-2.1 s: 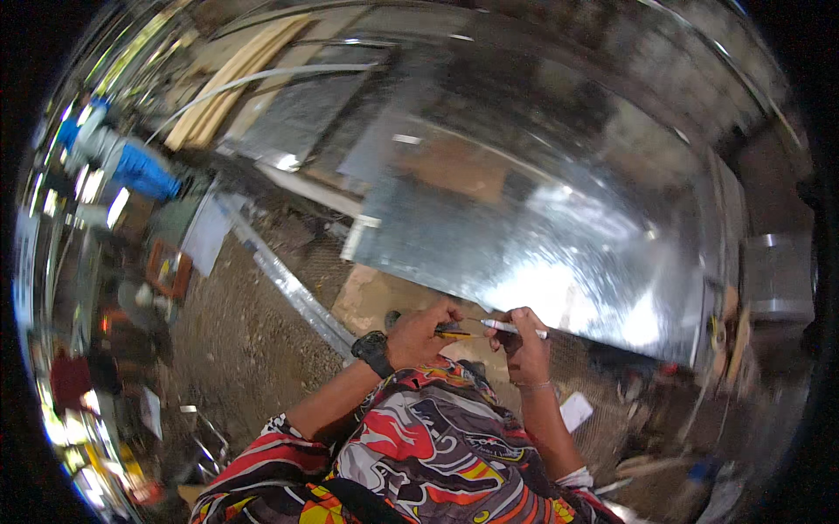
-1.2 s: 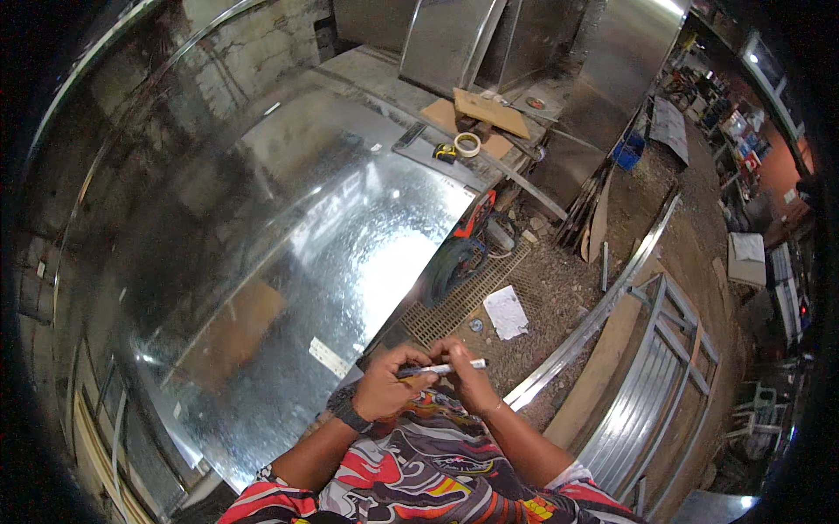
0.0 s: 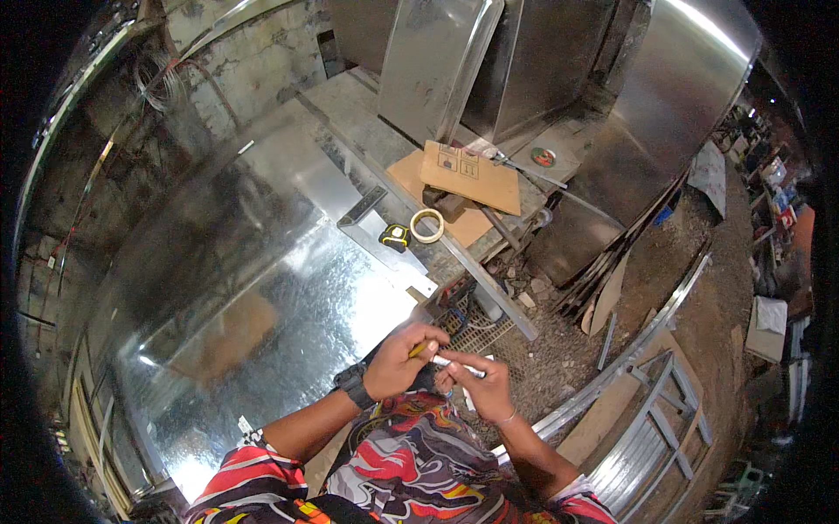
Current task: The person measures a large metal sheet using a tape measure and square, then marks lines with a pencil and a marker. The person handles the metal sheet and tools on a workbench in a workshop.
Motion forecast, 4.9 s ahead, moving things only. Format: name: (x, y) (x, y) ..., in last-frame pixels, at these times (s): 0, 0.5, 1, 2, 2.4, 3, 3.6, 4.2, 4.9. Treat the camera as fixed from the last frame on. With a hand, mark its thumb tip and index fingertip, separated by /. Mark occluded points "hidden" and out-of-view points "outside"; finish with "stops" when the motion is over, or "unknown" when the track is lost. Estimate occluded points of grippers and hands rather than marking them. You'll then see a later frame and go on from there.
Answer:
white marker pen: (455, 367) (462, 305) (465, 252) hidden hidden hidden hidden hidden hidden
yellow pencil: (419, 348) (428, 263) (436, 249) (440, 243) (420, 232) (464, 247) (458, 244) hidden hidden
yellow and black tape measure: (395, 237) (395, 237) (395, 237) (395, 237) (395, 237) (399, 236) (400, 235) (420, 221) hidden
left hand: (436, 340)/(442, 335) (446, 256)/(463, 270) (431, 253)/(426, 245) (427, 251)/(429, 241) (424, 238)/(418, 231) (410, 260)/(390, 233) (409, 254)/(386, 235) (424, 239)/(407, 218) (564, 330)/(581, 309)
right hand: (450, 364)/(442, 353) (464, 305)/(456, 304) (473, 266)/(468, 254) (450, 244)/(451, 239) (465, 248)/(466, 241) (481, 265)/(483, 264) (463, 250)/(467, 244) (494, 263)/(498, 253) (534, 436)/(537, 439)

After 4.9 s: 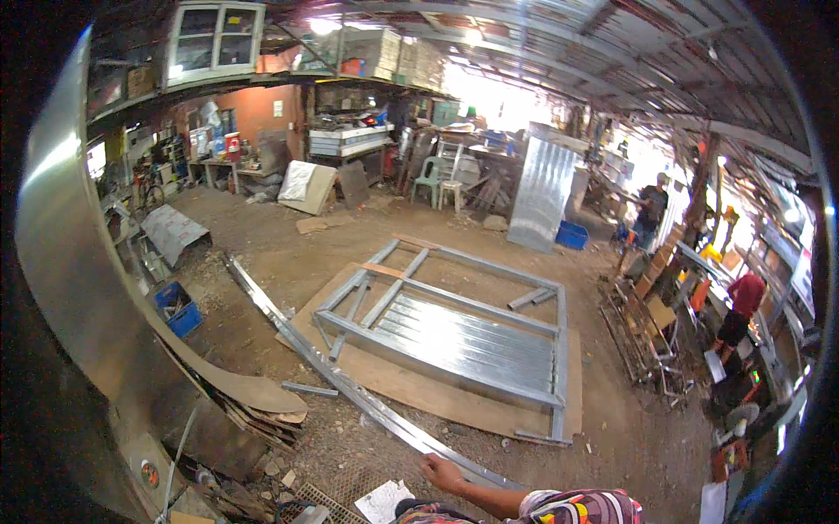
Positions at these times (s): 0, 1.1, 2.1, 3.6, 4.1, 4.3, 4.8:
left hand: (311, 481)/(286, 466) (380, 482)/(379, 472) (728, 436)/(751, 436) (477, 506)/(477, 500) (538, 511)/(541, 505) outside outside
right hand: (420, 466)/(422, 459) (466, 508)/(470, 501) outside outside outside outside outside

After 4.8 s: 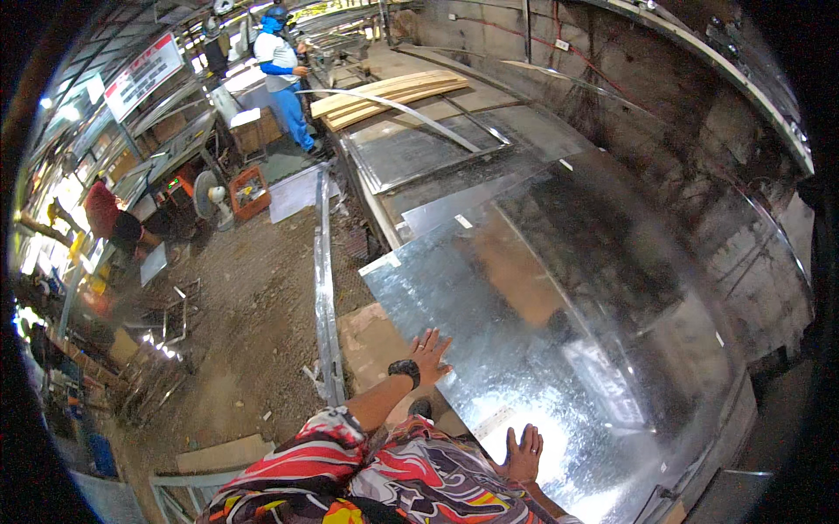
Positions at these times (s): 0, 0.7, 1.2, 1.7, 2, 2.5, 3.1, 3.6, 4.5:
left hand: (449, 371)/(446, 338) (445, 374)/(435, 324) unknown
right hand: (486, 461)/(512, 432) (493, 449)/(505, 428) (488, 443)/(502, 422) (491, 445)/(507, 425) (495, 446)/(510, 427) (496, 448)/(512, 428) (509, 422)/(519, 406) (509, 411)/(509, 407) (502, 408)/(510, 398)

